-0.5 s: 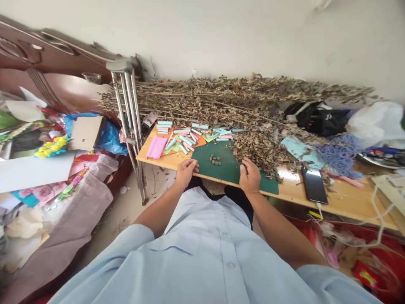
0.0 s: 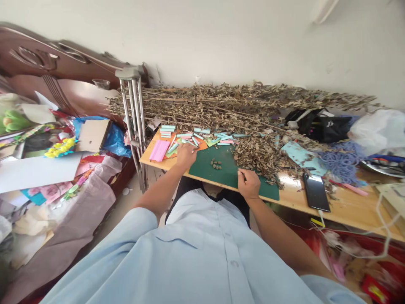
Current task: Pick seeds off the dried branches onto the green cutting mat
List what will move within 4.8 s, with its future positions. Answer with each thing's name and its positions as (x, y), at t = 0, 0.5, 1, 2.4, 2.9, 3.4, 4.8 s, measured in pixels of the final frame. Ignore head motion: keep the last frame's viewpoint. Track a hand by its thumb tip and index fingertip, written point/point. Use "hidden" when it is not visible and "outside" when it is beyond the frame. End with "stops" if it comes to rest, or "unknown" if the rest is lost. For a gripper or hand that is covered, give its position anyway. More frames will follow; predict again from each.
left hand: (196, 152)/(198, 151) (195, 147)/(195, 146) (202, 141)/(203, 140) (199, 137)/(195, 135) (195, 136)/(195, 135) (194, 132)/(197, 132) (235, 146)/(236, 147)

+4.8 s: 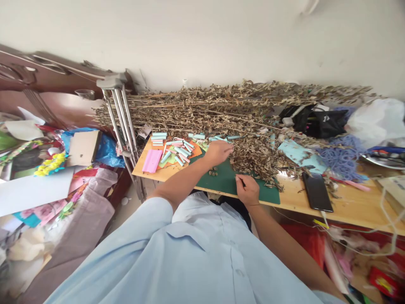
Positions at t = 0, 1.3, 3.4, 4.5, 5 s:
left hand: (230, 150)/(231, 150) (198, 151)/(203, 151) unknown
right hand: (238, 179)/(235, 176) (237, 178)/(235, 176) (199, 191)/(198, 167) (199, 188)/(199, 165) (194, 194)/(194, 169)

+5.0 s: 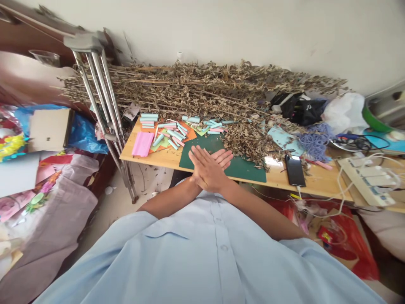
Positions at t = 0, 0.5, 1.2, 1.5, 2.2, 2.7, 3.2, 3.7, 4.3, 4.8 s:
right hand: (192, 176)/(191, 151) (195, 166)/(196, 143) (233, 159)/(230, 153) (229, 161)/(226, 157) (231, 165)/(228, 162) (232, 163)/(230, 160) (230, 166)/(228, 162) stops

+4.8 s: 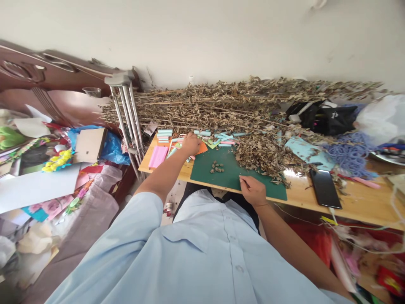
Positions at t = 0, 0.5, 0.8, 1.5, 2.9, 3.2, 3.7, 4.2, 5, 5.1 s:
pinch of dried leaf bits: hidden (203, 143) (207, 152) (215, 166) (222, 181) (217, 176) (216, 176) (206, 162) stops
left hand: (198, 146)/(200, 147) (204, 142)/(205, 142) (206, 153)/(207, 149) (216, 168)/(215, 164) (225, 179)/(225, 179) (220, 174)/(220, 175) (219, 174)/(218, 177) (207, 158)/(206, 162) stops

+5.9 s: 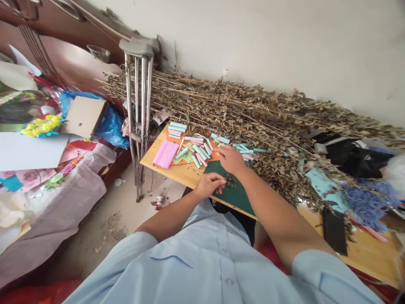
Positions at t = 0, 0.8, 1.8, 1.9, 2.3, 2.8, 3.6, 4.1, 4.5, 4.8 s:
pinch of dried leaf bits: (225, 182) (224, 182) (235, 197) (236, 198) (243, 205) (247, 207) (249, 210) (244, 206) (246, 207) (247, 209)
left hand: (226, 181)/(223, 182) (227, 181)/(225, 184) (232, 185)/(239, 194) (232, 187)/(240, 195) (238, 194)/(245, 204) (245, 204)/(247, 206) (247, 201)/(243, 205) (245, 201)/(241, 205) (252, 208)/(250, 207) (251, 210)/(249, 210)
right hand: (219, 153)/(214, 151) (208, 142)/(207, 143) (242, 202)/(239, 197) (243, 204)/(240, 199) (250, 210)/(248, 203) (250, 208)/(247, 206) (245, 210)/(244, 205) (249, 209)/(249, 204) stops

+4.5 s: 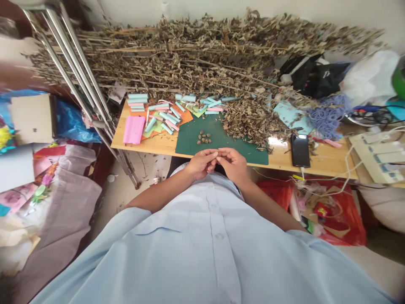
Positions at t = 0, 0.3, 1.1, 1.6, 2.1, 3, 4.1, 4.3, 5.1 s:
pinch of dried leaf bits: (218, 155) (218, 156) (206, 157) (209, 160) (210, 160) (209, 157) (213, 160) stops
left hand: (220, 153)/(222, 154) (220, 154)/(220, 157) (202, 143)/(213, 151) (203, 143)/(218, 152) (204, 144)/(219, 152) (210, 147)/(218, 152) (217, 160)/(221, 154) stops
right hand: (218, 157)/(219, 151) (218, 157)/(219, 151) (223, 163)/(221, 163) (213, 164)/(209, 163) (218, 161)/(218, 164) (215, 161)/(210, 157) (218, 161)/(214, 161) stops

